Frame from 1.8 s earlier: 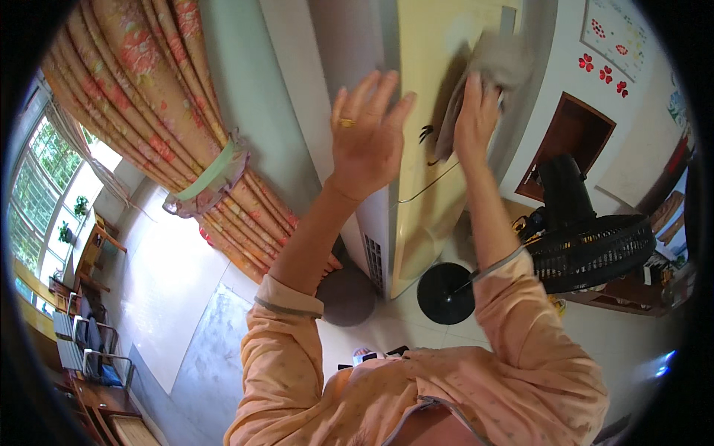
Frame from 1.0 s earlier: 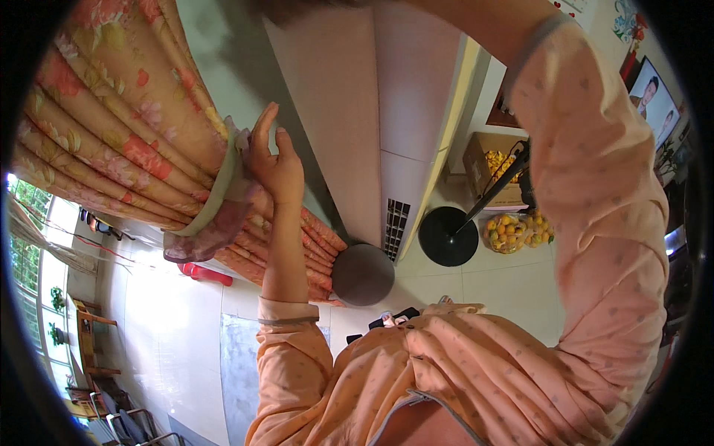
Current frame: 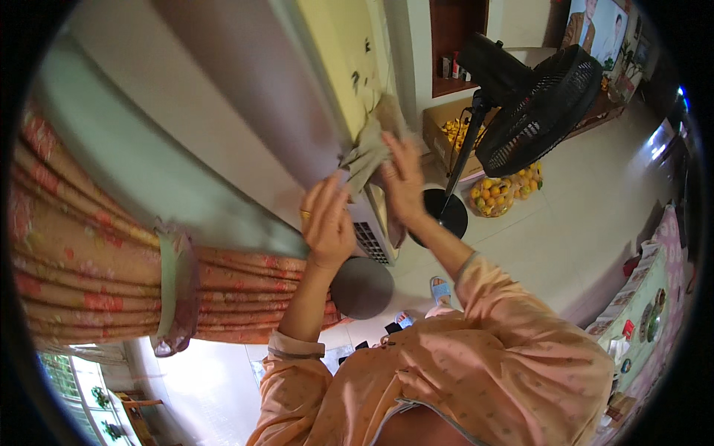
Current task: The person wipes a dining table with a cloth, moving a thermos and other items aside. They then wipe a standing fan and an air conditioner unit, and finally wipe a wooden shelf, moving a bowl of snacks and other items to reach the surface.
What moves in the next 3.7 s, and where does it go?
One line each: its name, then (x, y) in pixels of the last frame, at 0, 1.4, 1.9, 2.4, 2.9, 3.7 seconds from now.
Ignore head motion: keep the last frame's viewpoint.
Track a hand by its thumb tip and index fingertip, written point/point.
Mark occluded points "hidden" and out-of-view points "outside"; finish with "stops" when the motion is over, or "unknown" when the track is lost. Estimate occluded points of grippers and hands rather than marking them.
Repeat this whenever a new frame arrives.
grey-beige cleaning cloth: (373, 145) (388, 189) (408, 213) (410, 218) (429, 211) (399, 85)
left hand: (333, 202)/(340, 184) (373, 193)/(377, 178) (397, 223)/(386, 207) (391, 212)/(390, 198) (441, 235)/(443, 220) (375, 182)/(384, 172)
right hand: (384, 170)/(385, 144) (379, 190)/(374, 180) (428, 183)/(408, 172) (439, 197)/(428, 194) (437, 220)/(419, 219) (387, 80)/(390, 76)

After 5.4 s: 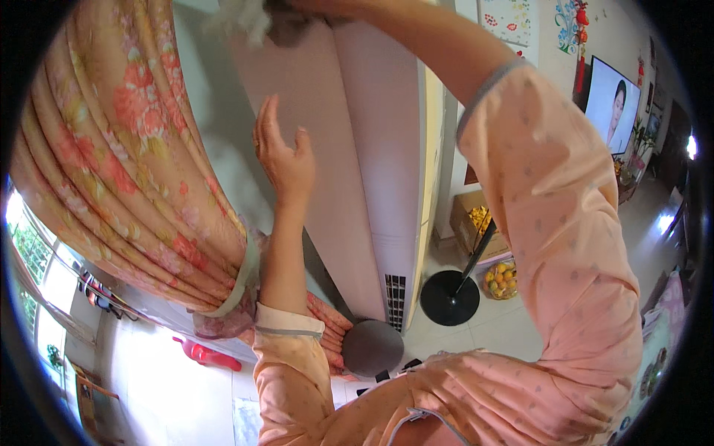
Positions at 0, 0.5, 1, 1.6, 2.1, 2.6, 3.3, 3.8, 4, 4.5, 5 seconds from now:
grey-beige cleaning cloth: (254, 18) (268, 108) (386, 256) (419, 249) (418, 248) (420, 248) (449, 300) (449, 335) (428, 368) outside outside
left hand: (300, 131)/(276, 100) (273, 188)/(257, 174) (358, 272)/(356, 261) (379, 259)/(376, 248) (405, 274)/(395, 262) (425, 273)/(426, 255) (431, 309)/(428, 305) (436, 346)/(432, 340) (414, 381)/(413, 371) outside outside
right hand: (255, 38)/(263, 47) (256, 103)/(255, 112) (350, 258)/(342, 250) (402, 256)/(389, 243) (427, 262)/(422, 244) (411, 255)/(416, 241) (460, 282)/(441, 280) (461, 312)/(441, 318) (456, 333)/(440, 340) outside outside

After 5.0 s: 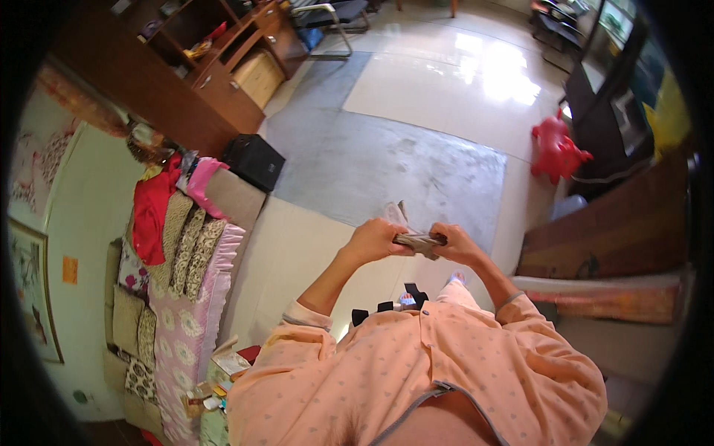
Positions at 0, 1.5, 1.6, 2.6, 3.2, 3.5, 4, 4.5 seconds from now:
grey-beige cleaning cloth: (413, 237) (315, 69) (313, 69) (259, 53) (201, 65) (202, 77) (184, 98) (204, 71)
left hand: (410, 251)/(406, 237) (297, 82)/(299, 75) (296, 80)/(298, 75) (244, 61)/(245, 63) (194, 71)/(186, 70) (204, 81)/(199, 80) (194, 90)/(188, 92) (200, 79)/(195, 79)
right hand: (434, 250)/(432, 239) (324, 53)/(325, 55) (322, 51)/(323, 53) (265, 42)/(264, 44) (210, 61)/(203, 60) (205, 80)/(199, 82) (183, 103)/(180, 106) (208, 70)/(206, 72)

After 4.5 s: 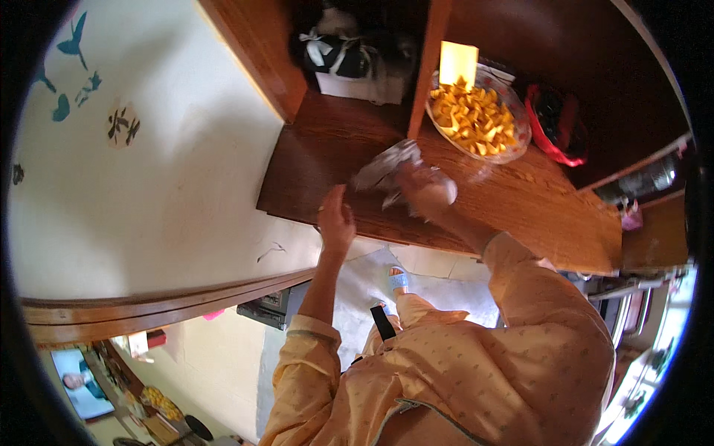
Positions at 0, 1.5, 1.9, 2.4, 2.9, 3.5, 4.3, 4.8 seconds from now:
grey-beige cleaning cloth: (399, 173) (576, 196) (610, 237) (545, 233) (421, 257) (512, 256) (584, 269) hidden
left hand: (343, 206)/(342, 187) (566, 219)/(572, 209) (577, 241)/(585, 232) (504, 260)/(514, 247) (405, 315)/(406, 308) (476, 305)/(478, 300) (569, 277)/(566, 250) (548, 259)/(550, 238)
right hand: (403, 188)/(398, 179) (579, 206)/(579, 198) (611, 245)/(611, 241) (534, 249)/(537, 246) (429, 258)/(423, 248) (515, 259)/(513, 243) (605, 259)/(591, 244) unknown

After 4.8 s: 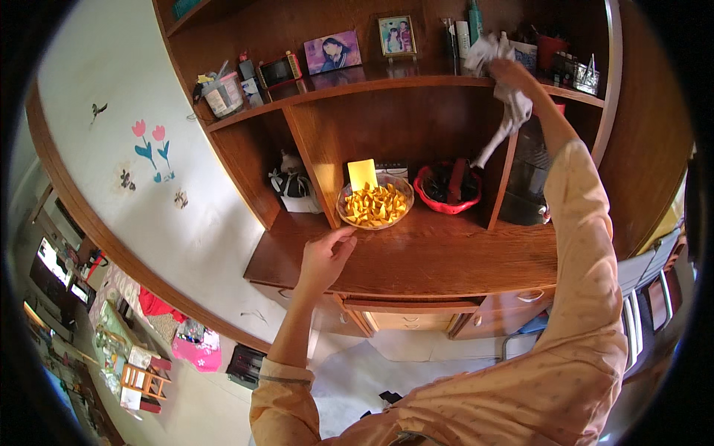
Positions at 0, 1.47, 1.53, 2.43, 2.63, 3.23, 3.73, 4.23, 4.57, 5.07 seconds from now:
grey-beige cleaning cloth: (496, 69) (311, 87) (309, 88) (253, 112) (327, 79) (472, 68) (539, 90) (444, 225) (352, 311) (276, 436)
left hand: (350, 241)/(350, 231) (224, 91)/(217, 80) (224, 91)/(217, 79) (213, 83)/(204, 74) (218, 89)/(210, 81) (342, 70)/(343, 60) (488, 81)/(487, 74) (418, 206)/(414, 205) (355, 323)/(352, 320) (272, 441)/(271, 440)
right hand: (490, 72)/(482, 63) (310, 93)/(296, 83) (305, 93)/(291, 85) (273, 107)/(259, 105) (331, 83)/(325, 78) (471, 71)/(465, 66) (535, 84)/(524, 76) (460, 197)/(443, 195) (361, 317)/(351, 306) (274, 425)/(267, 424)

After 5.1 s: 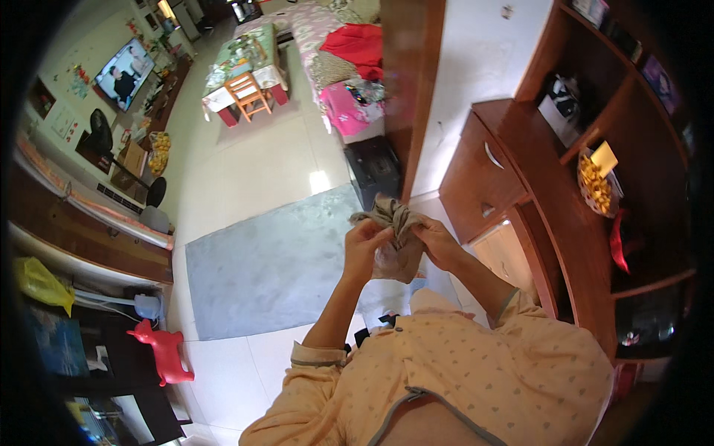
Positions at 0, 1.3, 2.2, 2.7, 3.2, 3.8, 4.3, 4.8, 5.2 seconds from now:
grey-beige cleaning cloth: (395, 232) outside outside (414, 85) (394, 100) (384, 158) (288, 128) (218, 131) (206, 116)
left hand: (385, 232)/(384, 231) outside outside (405, 100)/(416, 95) (379, 114)/(389, 103) (358, 136)/(362, 136) (280, 124)/(293, 134) (213, 130)/(219, 132) (200, 112)/(203, 113)
right hand: (411, 222)/(398, 215) outside outside (418, 90)/(421, 87) (398, 106)/(401, 106) (396, 151)/(390, 149) (288, 119)/(279, 114) (221, 124)/(218, 121) (216, 111)/(213, 112)

